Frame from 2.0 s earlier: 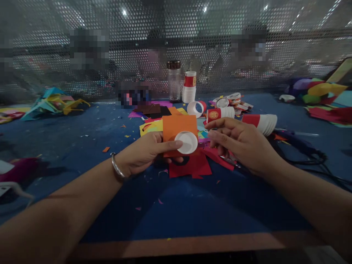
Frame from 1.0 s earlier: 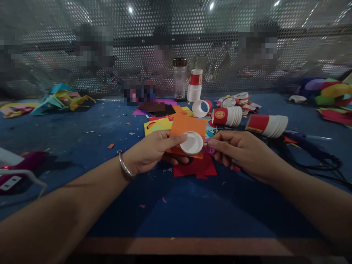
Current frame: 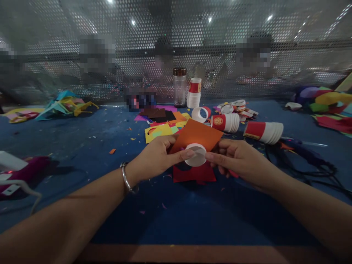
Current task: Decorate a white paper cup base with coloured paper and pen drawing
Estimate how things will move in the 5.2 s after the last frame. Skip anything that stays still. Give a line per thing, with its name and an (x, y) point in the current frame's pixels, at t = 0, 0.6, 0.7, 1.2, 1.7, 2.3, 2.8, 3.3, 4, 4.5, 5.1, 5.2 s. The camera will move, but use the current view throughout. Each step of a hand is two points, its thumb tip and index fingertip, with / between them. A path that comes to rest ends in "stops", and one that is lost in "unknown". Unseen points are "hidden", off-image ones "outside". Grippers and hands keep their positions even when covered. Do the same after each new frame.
white cup base on orange paper: (196, 149) (194, 151) (193, 150) (186, 137) (191, 143) (190, 144) (192, 144) (197, 148) (194, 157) (196, 157) (187, 173) (187, 173)
left hand: (197, 153)/(192, 152) (200, 158)/(195, 142) (198, 155)/(191, 136) (189, 142)/(177, 127) (194, 150)/(181, 131) (189, 146)/(181, 133) (189, 145)/(183, 135) (194, 149)/(185, 131) (192, 149)/(182, 126) (192, 162)/(187, 140) (181, 159)/(183, 149) (188, 150)/(186, 143)
right hand: (199, 158)/(208, 161) (204, 148)/(217, 158) (204, 147)/(218, 159) (200, 153)/(213, 165) (200, 156)/(213, 167) (203, 151)/(215, 166) (207, 143)/(213, 157) (208, 144)/(222, 160) (204, 150)/(210, 158) (206, 148)/(215, 157) (216, 134)/(224, 148) (211, 137)/(219, 152)

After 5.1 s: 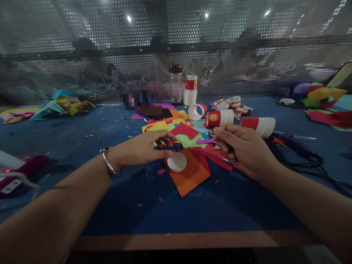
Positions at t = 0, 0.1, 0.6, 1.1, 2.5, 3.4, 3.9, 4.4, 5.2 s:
white cup base on orange paper: (182, 166) (182, 166) (182, 166) (182, 166) (181, 166) (190, 163) (191, 163) (192, 162) (194, 148)
small dark thread snips: (227, 161) (227, 161) (227, 161) (227, 161) (227, 161) (230, 144) (225, 142) (221, 142) (231, 138)
left hand: (176, 153)/(178, 144) (183, 144)/(182, 138) (199, 145)/(199, 148) (145, 115)/(139, 127) (169, 155)/(158, 163) (179, 150)/(167, 157) (181, 151)/(170, 157) (183, 152)/(172, 157) (185, 154)/(184, 144)
right hand: (209, 129)/(217, 142) (204, 131)/(213, 145) (189, 145)/(200, 157) (218, 124)/(222, 137) (231, 171)/(242, 173) (225, 136)/(232, 139) (220, 136)/(225, 139) (197, 145)/(209, 149) (209, 136)/(215, 142)

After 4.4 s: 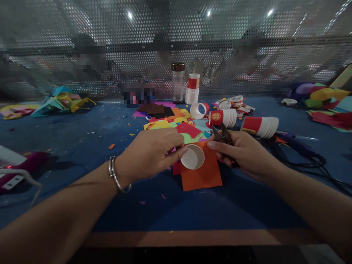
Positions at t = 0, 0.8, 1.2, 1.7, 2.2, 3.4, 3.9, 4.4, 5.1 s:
white cup base on orange paper: (196, 161) (198, 147) (194, 141) (191, 145) (191, 153) (193, 159) stops
small dark thread snips: (225, 141) (236, 136) (235, 136) (229, 143) (212, 143) stops
left hand: (187, 150)/(175, 155) (189, 152)/(188, 142) (188, 138)/(182, 135) (188, 138)/(181, 138) (195, 147)/(184, 146) (196, 154)/(189, 151) (195, 151)/(191, 135) (195, 151)/(191, 124) (194, 152)/(190, 122)
right hand: (202, 144)/(212, 148) (214, 134)/(219, 140) (212, 134)/(223, 145) (216, 126)/(210, 143) (207, 145)/(205, 157) (207, 150)/(200, 161) (208, 151)/(205, 163) (209, 151)/(210, 166) (208, 149)/(216, 167)

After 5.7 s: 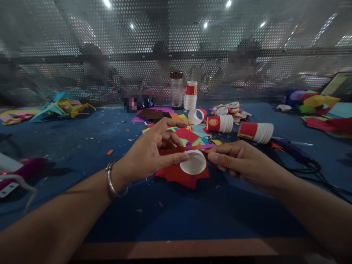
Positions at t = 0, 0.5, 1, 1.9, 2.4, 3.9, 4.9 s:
white cup base on orange paper: (190, 164) (191, 164) (194, 155) (186, 142) (187, 143) (192, 151) (195, 155)
small dark thread snips: (207, 152) (215, 148) (219, 144) (219, 143) (216, 144) (217, 149) (222, 151)
red paper with round cutout: (186, 183) (186, 183) (186, 183) (177, 167) (177, 168) (180, 170) (180, 173)
right hand: (204, 155)/(207, 170) (202, 157)/(208, 163) (202, 153)/(213, 157) (214, 139)/(222, 160) (212, 143)/(220, 159) (209, 152)/(208, 154) (206, 158)/(206, 158)

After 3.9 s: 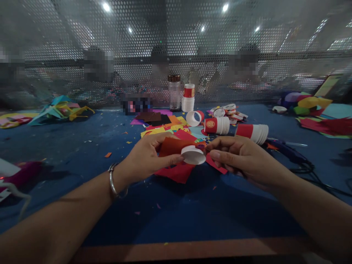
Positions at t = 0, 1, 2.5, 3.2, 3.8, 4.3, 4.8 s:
white cup base on orange paper: (189, 153) (191, 156) (177, 133) (189, 152) (189, 154) (191, 154) (199, 143)
small dark thread snips: (212, 150) (217, 152) (213, 142) (213, 148) (213, 148) (215, 148) (224, 137)
left hand: (187, 160)/(185, 147) (190, 163)/(189, 152) (178, 138)/(159, 107) (192, 159)/(184, 116) (193, 162)/(190, 115) (195, 162)/(182, 109) (184, 178)/(181, 157)
right hand: (204, 154)/(204, 156) (201, 160)/(202, 159) (210, 139)/(215, 151) (200, 158)/(201, 150) (200, 158)/(202, 151) (198, 159)/(205, 156) (208, 145)/(215, 145)

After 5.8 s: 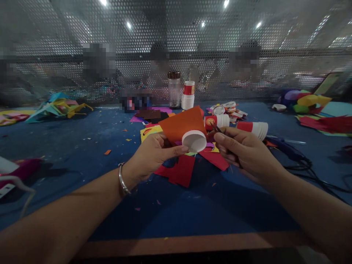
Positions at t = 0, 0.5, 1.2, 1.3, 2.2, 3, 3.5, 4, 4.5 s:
white cup base on orange paper: (189, 136) (183, 131) (186, 132) (187, 132) (187, 129) (187, 135) (193, 141) (196, 147) (196, 149)
small dark thread snips: (219, 133) (218, 132) (220, 146) (220, 146) (217, 144) (218, 146) (220, 149) (218, 149) (216, 147)
left hand: (196, 150)/(190, 141) (189, 145)/(183, 135) (193, 147)/(189, 137) (192, 147)/(189, 137) (184, 137)/(181, 140) (184, 136)/(185, 137) (194, 152)/(194, 145) (198, 163)/(199, 152) (198, 165)/(200, 153)
right hand: (211, 134)/(215, 143) (216, 130)/(216, 135) (210, 136)/(213, 146) (210, 136)/(213, 146) (211, 138)/(212, 141) (209, 138)/(213, 147) (209, 136)/(213, 148) (209, 138)/(217, 152) (208, 139)/(215, 152)

